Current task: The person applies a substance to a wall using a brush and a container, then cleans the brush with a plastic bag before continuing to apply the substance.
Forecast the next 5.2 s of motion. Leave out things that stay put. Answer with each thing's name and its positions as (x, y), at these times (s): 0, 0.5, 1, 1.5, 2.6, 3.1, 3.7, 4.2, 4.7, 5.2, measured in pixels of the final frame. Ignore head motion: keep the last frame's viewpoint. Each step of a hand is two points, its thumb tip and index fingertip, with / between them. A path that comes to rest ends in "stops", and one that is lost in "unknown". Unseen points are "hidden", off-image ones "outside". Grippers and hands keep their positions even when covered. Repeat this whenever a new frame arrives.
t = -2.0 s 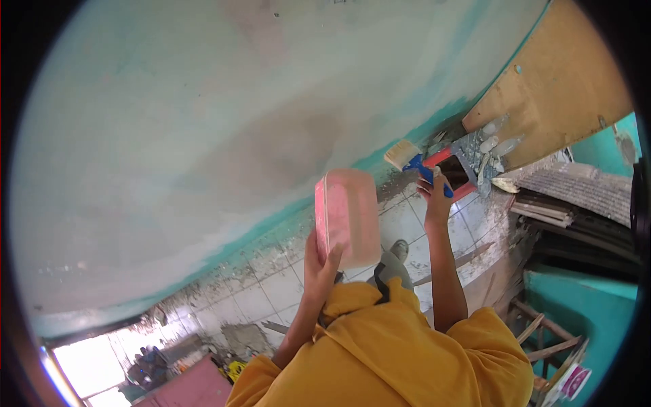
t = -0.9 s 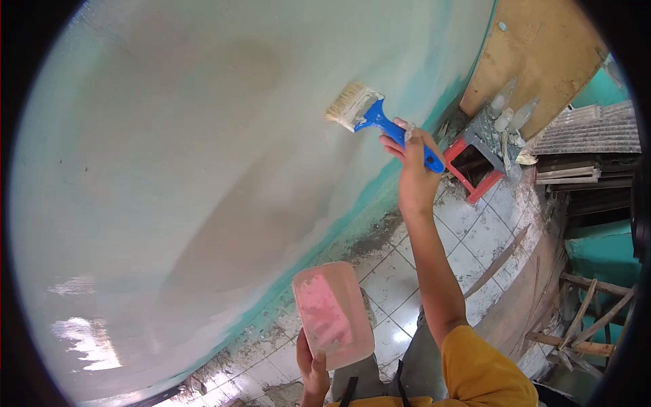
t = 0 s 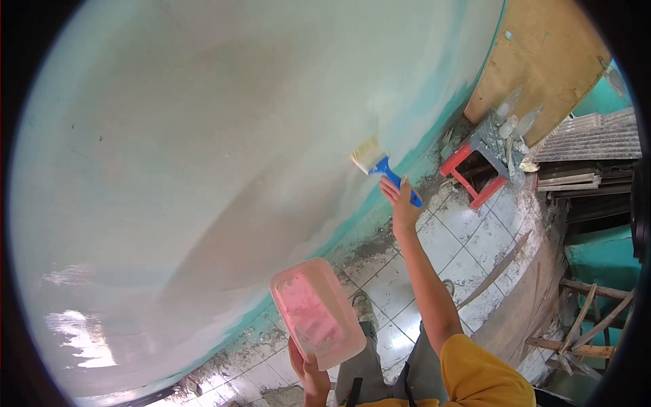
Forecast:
pink plastic container: (317, 313) (325, 314) (332, 312) (334, 313) (339, 313) (336, 313) (341, 314) (339, 311) (341, 307) (334, 308)
blue-handled paintbrush: (382, 168) (393, 111) (382, 157) (378, 189) (392, 120) (377, 142) (379, 188) (375, 193) (376, 170) (387, 131)
left hand: (308, 355)/(300, 324) (314, 353)/(306, 325) (321, 350)/(314, 324) (324, 350)/(315, 324) (331, 354)/(321, 326) (327, 348)/(318, 324) (334, 348)/(323, 325) (333, 343)/(323, 322) (332, 341)/(324, 319) (322, 343)/(315, 319)
right hand: (406, 178)/(389, 175) (431, 134)/(408, 122) (409, 161)/(392, 157) (395, 194)/(384, 189) (429, 140)/(406, 125) (412, 151)/(390, 142) (397, 191)/(386, 187) (391, 200)/(381, 194) (402, 184)/(388, 174) (422, 143)/(402, 133)

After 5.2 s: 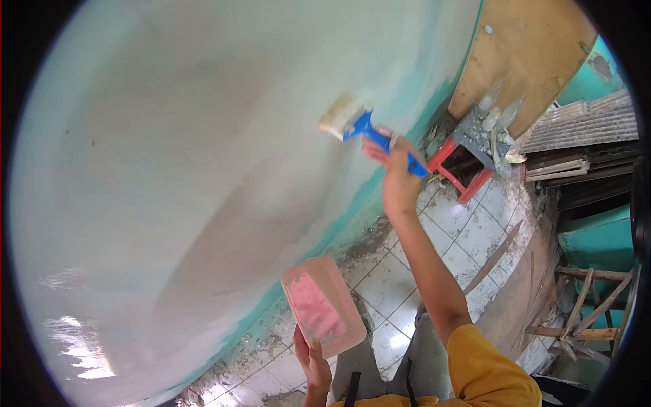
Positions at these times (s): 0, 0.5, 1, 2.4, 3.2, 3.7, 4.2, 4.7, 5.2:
pink plastic container: (323, 306) (324, 304) (321, 308) (505, 265) (483, 182) (481, 152) (411, 201) (355, 250) (363, 274)
blue-handled paintbrush: (363, 127) (373, 152) (359, 175) (555, 261) (536, 170) (536, 117) (441, 103) (388, 155) (385, 119)
left hand: (313, 341)/(306, 318) (314, 342)/(307, 317) (312, 339)/(306, 318) (517, 308)/(462, 290) (505, 224)/(437, 208) (502, 179)/(458, 180) (420, 240)/(390, 234) (352, 289)/(334, 272) (365, 314)/(348, 295)
right hand: (398, 136)/(379, 128) (396, 154)/(383, 150) (382, 182)/(370, 177) (561, 242)/(562, 249) (551, 144)/(547, 164) (545, 98)/(539, 112) (468, 105)/(452, 108) (404, 156)/(396, 157) (411, 126)/(399, 125)

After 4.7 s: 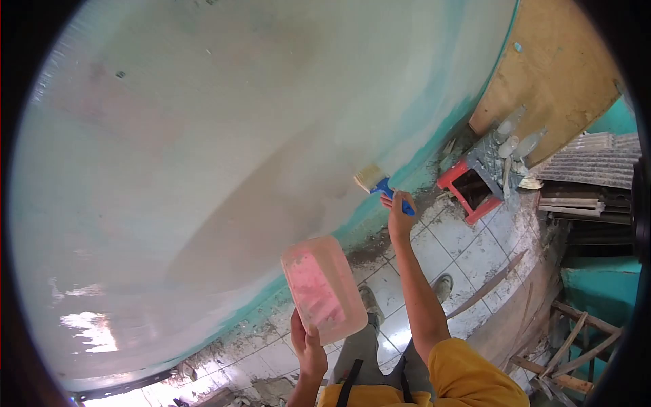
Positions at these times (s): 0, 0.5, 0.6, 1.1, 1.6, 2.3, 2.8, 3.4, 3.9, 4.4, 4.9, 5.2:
pink plastic container: (323, 289) (330, 307) (330, 312) (334, 317) (331, 314) (333, 307) (339, 301) (332, 301) (338, 299) (343, 295) (359, 280) (412, 256)
blue-handled paintbrush: (382, 187) (375, 161) (377, 186) (371, 140) (378, 191) (378, 185) (380, 197) (384, 182) (397, 135) (403, 121) (402, 176) (473, 192)
left hand: (309, 326)/(306, 301) (320, 344)/(317, 320) (323, 347)/(319, 324) (325, 351)/(323, 330) (322, 345)/(319, 326) (322, 336)/(320, 318) (325, 331)/(325, 312) (318, 332)/(320, 312) (324, 332)/(324, 310) (330, 327)/(328, 307) (350, 313)/(341, 292) (410, 293)/(386, 270)
right hand: (398, 191)/(391, 190) (401, 172)/(390, 168) (393, 191)/(386, 190) (407, 153)/(391, 148) (393, 195)/(386, 194) (396, 190)/(387, 185) (393, 200)/(384, 198) (403, 187)/(393, 182) (428, 148)/(410, 141) (435, 131)/(417, 124) (421, 177)/(410, 175) (501, 190)/(486, 189)

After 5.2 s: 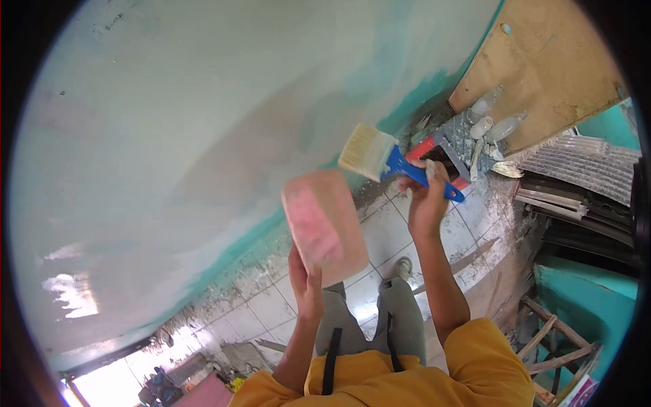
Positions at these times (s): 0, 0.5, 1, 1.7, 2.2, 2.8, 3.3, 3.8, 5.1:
pink plastic container: (324, 228) (421, 205) (434, 147) (459, 140) (464, 135) (462, 137) (461, 143) (470, 150) (478, 138)
blue-handled paintbrush: (397, 165) (470, 210) (465, 148) (485, 131) (476, 143) (468, 156) (466, 162) (481, 167) (499, 136)
paint-stained plastic bag: (476, 156) (476, 156) (476, 156) (476, 156) (476, 156) (476, 156) (487, 172) (500, 178) (477, 149)
left hand: (313, 266)/(301, 239) (410, 232)/(389, 214) (424, 163)/(411, 161) (457, 149)/(445, 147) (460, 141)/(450, 143) (458, 142)/(449, 149) (455, 150)/(448, 151) (467, 160)/(459, 160) (491, 153)/(481, 158)
right hand: (433, 166)/(416, 163) (492, 211)/(479, 215) (480, 163)/(467, 157) (492, 142)/(488, 140) (478, 158)/(475, 152) (476, 167)/(480, 161) (497, 177)/(491, 178) (508, 177)/(502, 181) (487, 148)/(483, 146)

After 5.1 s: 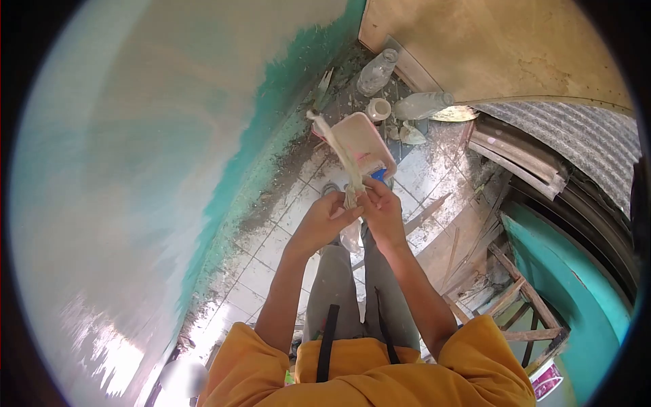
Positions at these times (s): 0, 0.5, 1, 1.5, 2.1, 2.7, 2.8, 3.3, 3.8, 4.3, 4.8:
paint-stained plastic bag: (352, 178) (351, 185) (349, 186) (348, 188) (343, 184) (343, 170) (347, 168) (351, 167) (343, 174) (342, 171) (332, 193)
left hand: (359, 208)/(354, 200) (355, 214)/(343, 215) (347, 193)/(357, 196) (340, 187)/(355, 192) (335, 189)/(353, 196) (342, 186)/(357, 198) (344, 188)/(360, 192) (354, 195)/(364, 200) (331, 182)/(347, 198) (340, 195)/(349, 199) (328, 182)/(349, 199)
right hand: (357, 191)/(356, 179) (353, 184)/(359, 180) (360, 184)/(347, 177) (357, 190)/(343, 175) (346, 195)/(331, 184) (348, 181)/(337, 184) (352, 176)/(342, 179) (356, 164)/(347, 169) (347, 181)/(329, 186) (340, 170)/(336, 173) (342, 183)/(332, 192)

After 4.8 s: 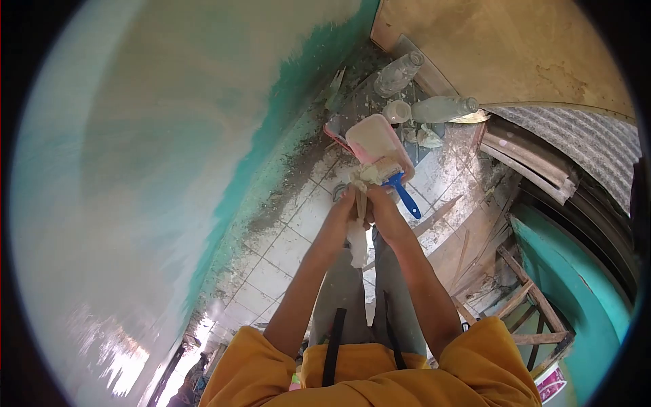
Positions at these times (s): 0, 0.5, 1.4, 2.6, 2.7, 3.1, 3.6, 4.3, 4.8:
paint-stained plastic bag: (360, 201) (367, 188) (369, 176) (369, 193) (366, 186) (364, 178) (366, 184) (377, 181) (368, 173)
left hand: (350, 187)/(370, 205) (357, 181)/(372, 183) (366, 198)/(369, 200) (362, 191)/(376, 197) (360, 195)/(374, 199) (361, 206)/(366, 206) (355, 205)/(367, 215) (365, 179)/(380, 180) (365, 192)/(367, 189)
right hand: (364, 188)/(352, 197) (363, 189)/(351, 188) (364, 168)/(356, 168) (366, 189)/(345, 187) (365, 191)/(348, 196) (362, 172)/(352, 181) (362, 174)/(354, 179) (370, 182)/(360, 184) (365, 178)/(352, 187)

